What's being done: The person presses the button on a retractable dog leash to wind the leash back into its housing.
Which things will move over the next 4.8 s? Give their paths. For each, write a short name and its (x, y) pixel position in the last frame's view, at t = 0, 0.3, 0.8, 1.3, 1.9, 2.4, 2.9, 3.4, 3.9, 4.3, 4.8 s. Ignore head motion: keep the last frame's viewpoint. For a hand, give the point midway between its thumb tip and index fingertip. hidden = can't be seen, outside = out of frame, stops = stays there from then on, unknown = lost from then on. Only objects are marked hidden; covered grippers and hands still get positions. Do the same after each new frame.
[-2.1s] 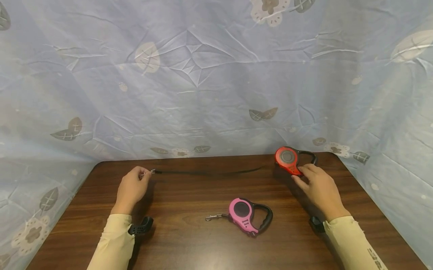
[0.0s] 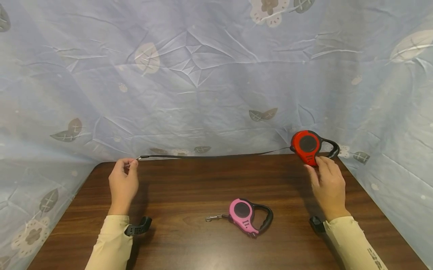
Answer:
left hand: (135, 161) (132, 160) (132, 160) (126, 159) (128, 159) (129, 159) (131, 159) (145, 158) (148, 159) (150, 159) (153, 159)

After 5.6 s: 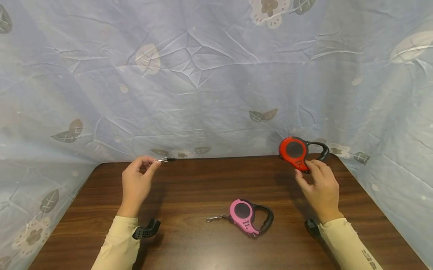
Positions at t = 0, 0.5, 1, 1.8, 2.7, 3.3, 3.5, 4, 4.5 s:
red retractable dog leash: (298, 152) (295, 154) (292, 153) (272, 150) (248, 152) (246, 161) (245, 167) (243, 177) (245, 179)
left hand: (157, 162) (164, 166) (171, 166) (189, 163) (209, 164) (213, 173) (214, 177) (215, 184) (214, 185)
right hand: (301, 166) (299, 167) (295, 166) (277, 163) (254, 164) (253, 172) (252, 177) (250, 184) (256, 189)

